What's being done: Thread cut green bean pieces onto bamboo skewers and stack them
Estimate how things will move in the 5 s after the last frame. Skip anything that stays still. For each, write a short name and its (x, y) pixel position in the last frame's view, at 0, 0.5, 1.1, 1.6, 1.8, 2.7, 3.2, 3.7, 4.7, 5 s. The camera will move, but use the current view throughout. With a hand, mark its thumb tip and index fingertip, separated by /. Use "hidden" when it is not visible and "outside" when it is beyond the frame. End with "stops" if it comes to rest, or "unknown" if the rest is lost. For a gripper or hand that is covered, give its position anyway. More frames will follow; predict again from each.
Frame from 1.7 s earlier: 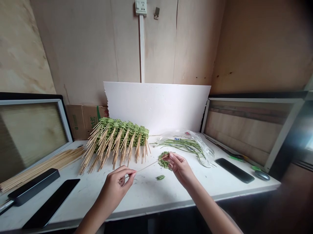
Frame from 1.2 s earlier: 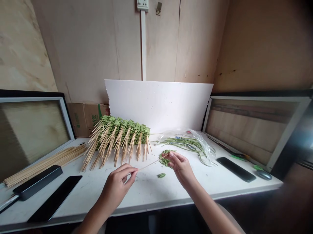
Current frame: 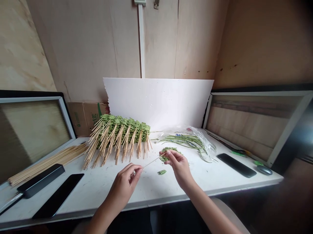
cut green bean piece: (165, 153) (161, 156) (155, 158) (153, 158) (153, 158) (156, 162) (156, 162) (155, 163) (153, 163) (152, 163)
cut green bean piece: hidden hidden hidden hidden (162, 170) (169, 152) (170, 151) (169, 153) (166, 153) (164, 154)
left hand: (141, 171)/(142, 170) (136, 170)/(139, 173) (140, 168)/(142, 175) (139, 168)/(140, 174) (139, 168)/(140, 174) (142, 171)/(142, 177) (141, 171)/(142, 177) (140, 171)/(140, 178) (136, 172)/(138, 178) (135, 177)/(138, 180)
right hand: (168, 152)/(165, 153) (165, 154)/(162, 155) (162, 156)/(158, 155) (162, 170)/(161, 172) (162, 167)/(161, 169) (171, 150)/(169, 151) (171, 152)/(169, 150) (170, 154)/(168, 152) (167, 154)/(165, 153) (166, 154)/(164, 154)

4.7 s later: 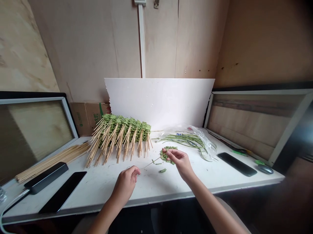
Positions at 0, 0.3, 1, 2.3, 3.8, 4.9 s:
cut green bean piece: (166, 152) (164, 153) (156, 161) stops
right hand: (167, 152)/(166, 152) (166, 153)/(164, 153) (160, 159)/(159, 160) (170, 150)/(167, 150) (172, 148)/(170, 149) (170, 150)/(167, 151)

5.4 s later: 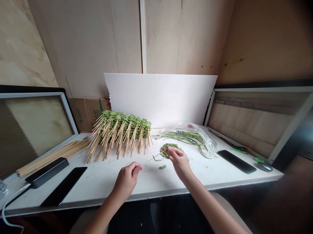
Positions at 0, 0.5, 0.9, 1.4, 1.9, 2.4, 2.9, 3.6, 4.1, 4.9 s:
bamboo skewer: (152, 159) (152, 160) (151, 161) (150, 156) (147, 154) (154, 162) stops
cut green bean piece: (167, 150) (157, 156) (155, 158) (154, 155) (151, 153) (158, 160) (158, 159) (157, 160) (157, 160) hidden
cut green bean piece: hidden hidden hidden hidden (163, 154) (170, 149) (170, 151) (170, 152) (167, 153) (158, 159)
right hand: (169, 148)/(166, 148) (161, 154)/(158, 155) (157, 158)/(155, 159) (160, 159)/(159, 158) (163, 153)/(161, 154) (172, 150)/(169, 148) (171, 149)/(168, 150) (170, 150)/(168, 151) (168, 151)/(165, 152) (160, 159)/(157, 159)

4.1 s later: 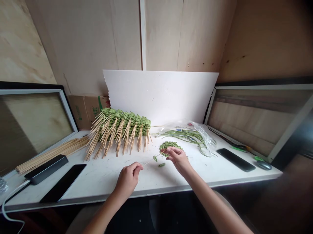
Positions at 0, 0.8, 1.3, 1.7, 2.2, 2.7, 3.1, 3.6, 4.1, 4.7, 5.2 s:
cut green bean piece: (167, 151) (157, 157) (155, 154) (155, 154) (157, 156) (156, 157) (157, 157) (157, 158) (157, 158) hidden hidden
cut green bean piece: hidden hidden (161, 165) (163, 154) (168, 149) (168, 149) (167, 150) (167, 150) (167, 150) (169, 147) (164, 151)
right hand: (167, 149)/(164, 150) (159, 157)/(157, 157) (160, 166)/(159, 166) (163, 154)/(162, 154) (169, 148)/(167, 148) (169, 148)/(166, 148) (168, 149)/(165, 150) (168, 149)/(164, 151) (167, 149)/(165, 149) (170, 147)/(168, 147) (166, 153)/(164, 153)

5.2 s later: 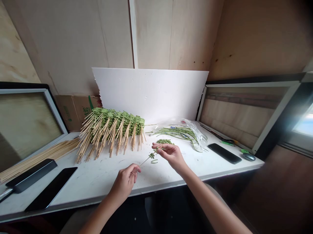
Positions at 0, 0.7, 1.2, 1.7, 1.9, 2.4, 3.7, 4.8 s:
cut green bean piece: (156, 149) (152, 155) (151, 154) (151, 155) (151, 156) (148, 152) (151, 156) (152, 157)
cut green bean piece: hidden hidden hidden hidden hidden (154, 161) (160, 147) (160, 149)
right hand: (158, 151)/(156, 151) (153, 155)/(152, 155) (150, 160)/(152, 159) (151, 156)/(151, 158) (151, 156)/(151, 159) (156, 158)/(153, 161) (162, 146)/(160, 147) (161, 147)/(159, 148)

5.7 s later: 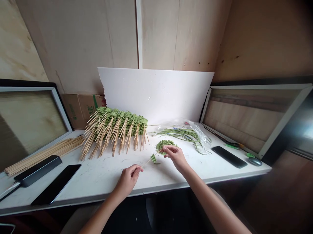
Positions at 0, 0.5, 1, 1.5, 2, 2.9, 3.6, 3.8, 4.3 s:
bamboo skewer: (151, 160) (149, 160) (150, 160) (149, 159) (149, 159) (149, 160) (148, 159) (148, 158) (146, 155)
cut green bean piece: (163, 148) (163, 148) (162, 150) (163, 147) (166, 147) (162, 149) (154, 155) (154, 154) (151, 151)
right hand: (164, 147)/(162, 148) (163, 148)/(162, 150) (161, 149)/(160, 151) (162, 148)/(162, 146) (168, 145)/(166, 145) (163, 147)/(160, 149) (155, 155)/(153, 157) (155, 154)/(153, 155) (155, 162)/(155, 161)

